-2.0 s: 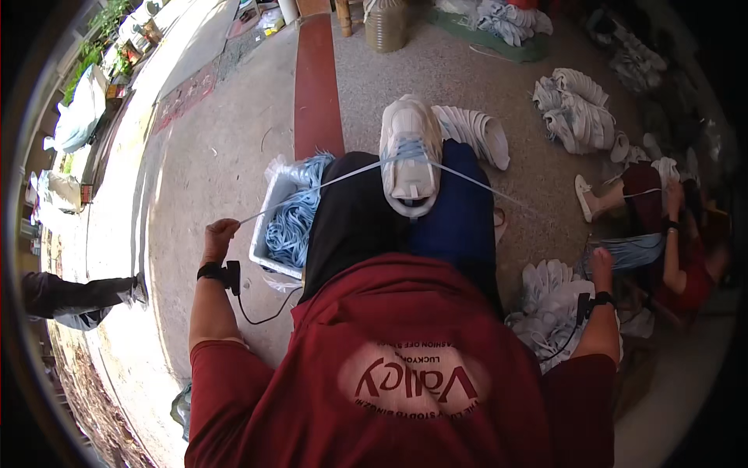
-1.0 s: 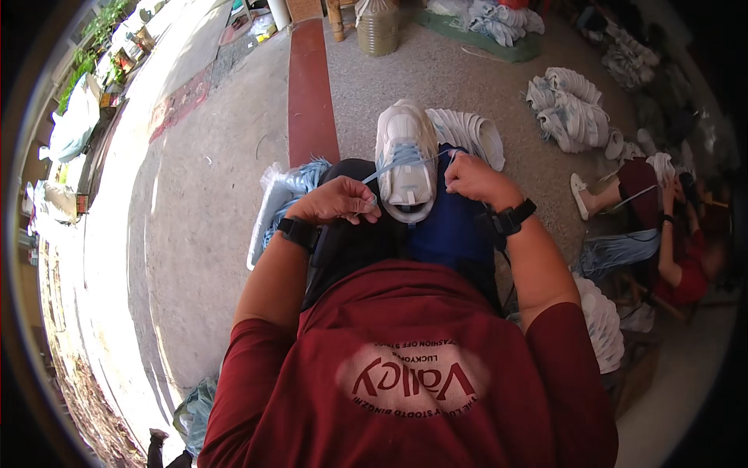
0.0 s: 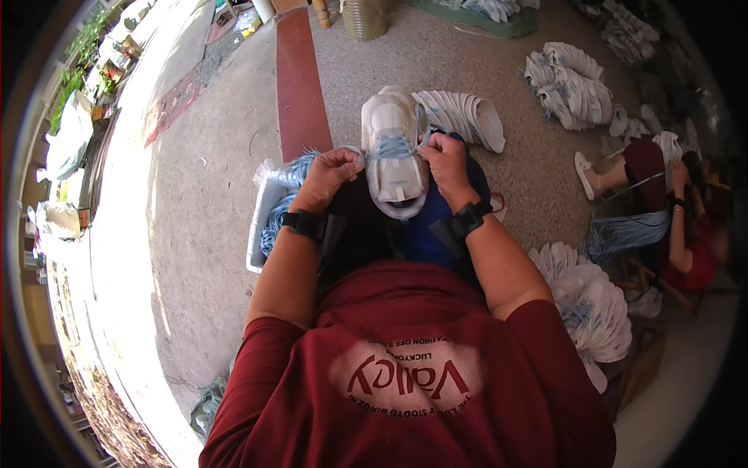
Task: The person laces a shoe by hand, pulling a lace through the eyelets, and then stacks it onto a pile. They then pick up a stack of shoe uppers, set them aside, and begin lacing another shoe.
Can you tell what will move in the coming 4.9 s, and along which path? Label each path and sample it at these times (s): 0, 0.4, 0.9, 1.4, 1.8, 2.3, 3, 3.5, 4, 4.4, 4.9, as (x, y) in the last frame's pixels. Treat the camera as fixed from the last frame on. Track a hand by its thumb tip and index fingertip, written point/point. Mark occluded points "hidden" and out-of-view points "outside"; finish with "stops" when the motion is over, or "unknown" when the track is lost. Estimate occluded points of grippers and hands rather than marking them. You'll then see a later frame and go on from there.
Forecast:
white shoe upper: (394, 152) (394, 153) (395, 148) (396, 137) (394, 152) (385, 153) (393, 149) (392, 146) (393, 145) (389, 150) (396, 153)
left hand: (361, 165)/(360, 168) (363, 164)/(362, 168) (400, 171)/(399, 165) (408, 158)/(404, 157) (371, 200)/(366, 198) (350, 161)/(351, 163) (382, 153)/(380, 149) (389, 170)/(379, 166) (376, 162)/(377, 161) (401, 183)/(404, 165) (382, 171)/(383, 170)
right hand: (416, 146)/(426, 151) (414, 146)/(421, 148) (417, 155)/(417, 155) (417, 157)/(418, 154) (404, 172)/(402, 161) (391, 193)/(393, 195) (394, 158)/(389, 152) (397, 159)/(390, 150) (384, 159)/(387, 162) (416, 178)/(417, 179) (433, 184)/(428, 179)

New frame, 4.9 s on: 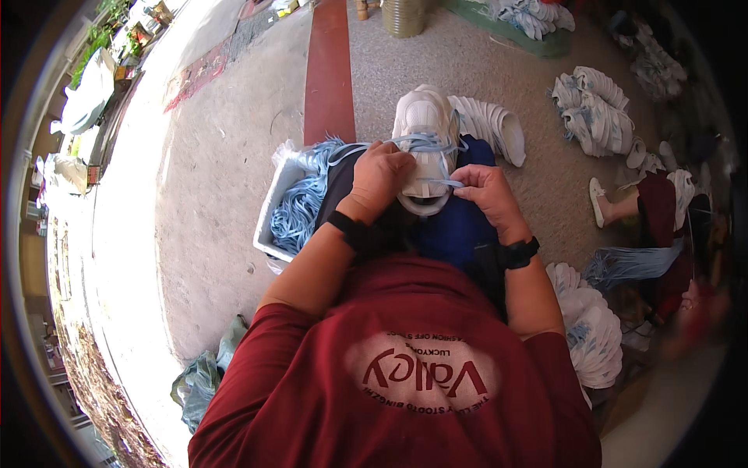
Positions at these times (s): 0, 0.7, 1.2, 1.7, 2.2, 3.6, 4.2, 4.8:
left hand: (409, 165)/(409, 164) (397, 166)/(397, 162) (405, 165)/(401, 162) (411, 165)/(408, 164) (418, 167)/(419, 161) (406, 167)/(407, 168) (409, 167)/(410, 167) (421, 162)/(426, 156)
right hand: (457, 185)/(453, 180) (464, 184)/(461, 187) (466, 185)/(462, 186) (467, 183)/(464, 184) (430, 168)/(430, 170) (442, 169)/(442, 173) (446, 169)/(444, 172) (457, 163)/(454, 164)

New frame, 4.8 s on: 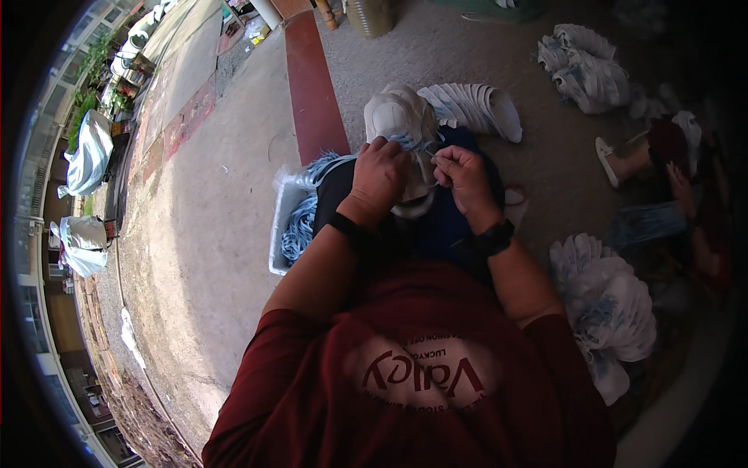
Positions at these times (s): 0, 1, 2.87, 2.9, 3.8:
white shoe upper: (406, 144) (391, 150) (401, 149) (403, 149) (415, 149)
light blue shoelace: (407, 142) (391, 147) (400, 145) (401, 146) (414, 148)
left hand: (401, 166)/(404, 159) (439, 243)/(436, 238) (390, 159)/(388, 160) (385, 158)/(385, 159) (237, 214)/(235, 213)
right hand: (437, 159)/(434, 161) (426, 161)/(428, 162) (416, 168)/(416, 161) (417, 170)/(416, 161) (571, 185)/(574, 183)

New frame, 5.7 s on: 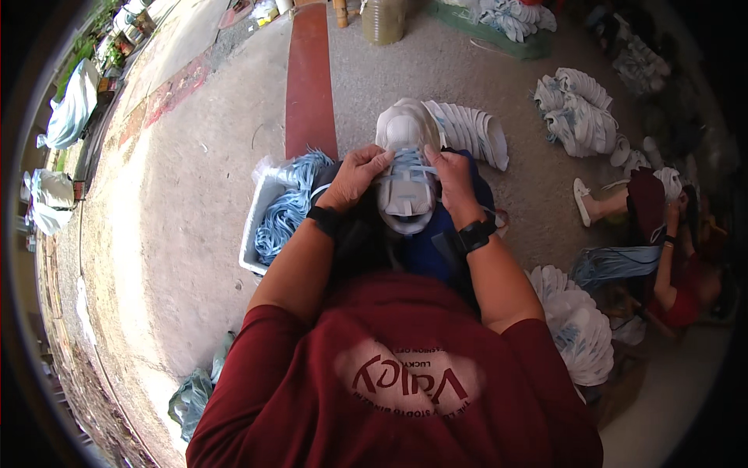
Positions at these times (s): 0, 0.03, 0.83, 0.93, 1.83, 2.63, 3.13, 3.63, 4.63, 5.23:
left hand: (390, 150)/(388, 166) (390, 152)/(388, 167) (393, 161)/(381, 165) (393, 164)/(380, 168) (357, 164)/(346, 157) (400, 172)/(389, 172) (399, 158)/(390, 154) (382, 187)/(382, 184) (397, 175)/(396, 170) (397, 162)/(394, 160)
right hand: (424, 149)/(430, 165) (425, 151)/(431, 167) (429, 162)/(439, 170) (424, 175)/(437, 166) (451, 177)/(452, 179) (424, 185)/(431, 171) (422, 183)/(432, 169) (420, 183)/(433, 174) (435, 181)/(433, 180) (427, 159)/(428, 159)

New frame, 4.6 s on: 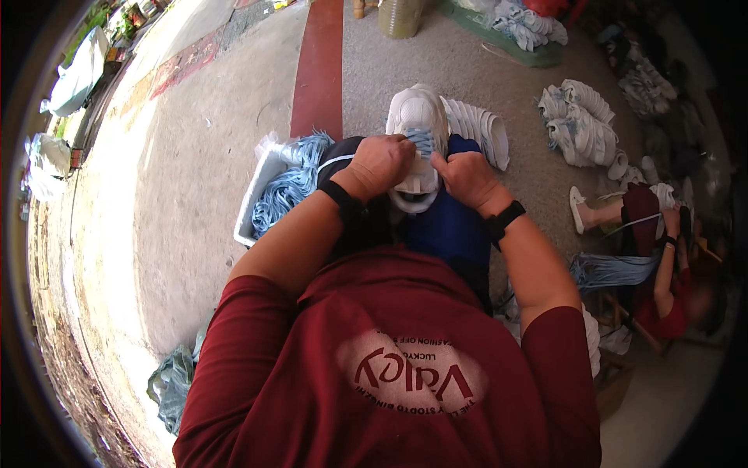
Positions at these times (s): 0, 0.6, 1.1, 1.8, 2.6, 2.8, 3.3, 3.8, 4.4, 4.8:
left hand: (406, 156)/(405, 151) (407, 144)/(404, 142) (399, 162)/(395, 161) (400, 150)/(396, 141) (406, 137)/(401, 138) (406, 139)/(402, 138) (404, 138)/(408, 132) (407, 138)/(404, 139) (399, 140)/(392, 140) (388, 146)/(385, 146)
right hand: (443, 165)/(440, 164) (437, 144)/(438, 144) (441, 167)/(429, 158) (440, 166)/(432, 150) (448, 156)/(444, 152) (446, 154)/(446, 155) (446, 155)/(440, 147) (455, 152)/(451, 146) (456, 163)/(448, 151) (463, 159)/(450, 148)

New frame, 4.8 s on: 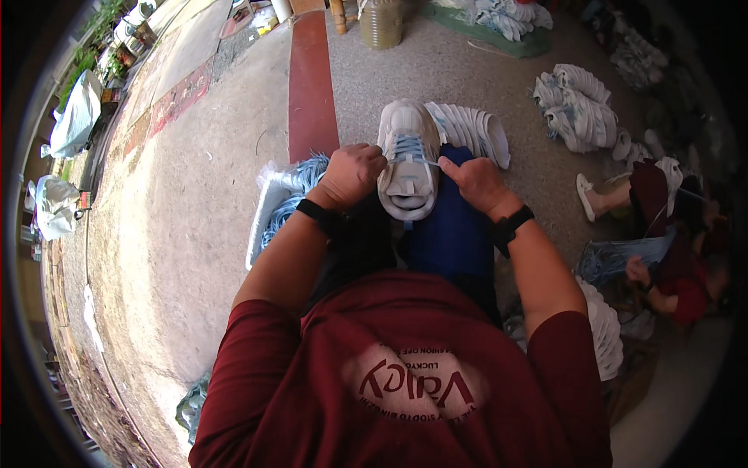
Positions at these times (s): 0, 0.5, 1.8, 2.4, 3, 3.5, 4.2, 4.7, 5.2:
left hand: (380, 167)/(377, 167) (272, 222)/(271, 224) (377, 162)/(372, 167) (370, 160)/(365, 166) (365, 145)/(360, 148) (380, 154)/(375, 161) (396, 155)/(390, 161) (402, 163)/(394, 165) (392, 164)/(392, 163)
right hand: (456, 170)/(442, 160) (534, 222)/(533, 222) (431, 154)/(438, 160) (418, 156)/(421, 157) (400, 164)/(401, 161) (415, 169)/(417, 170) (411, 162)/(406, 156) (411, 159)/(408, 155) (422, 167)/(426, 173)

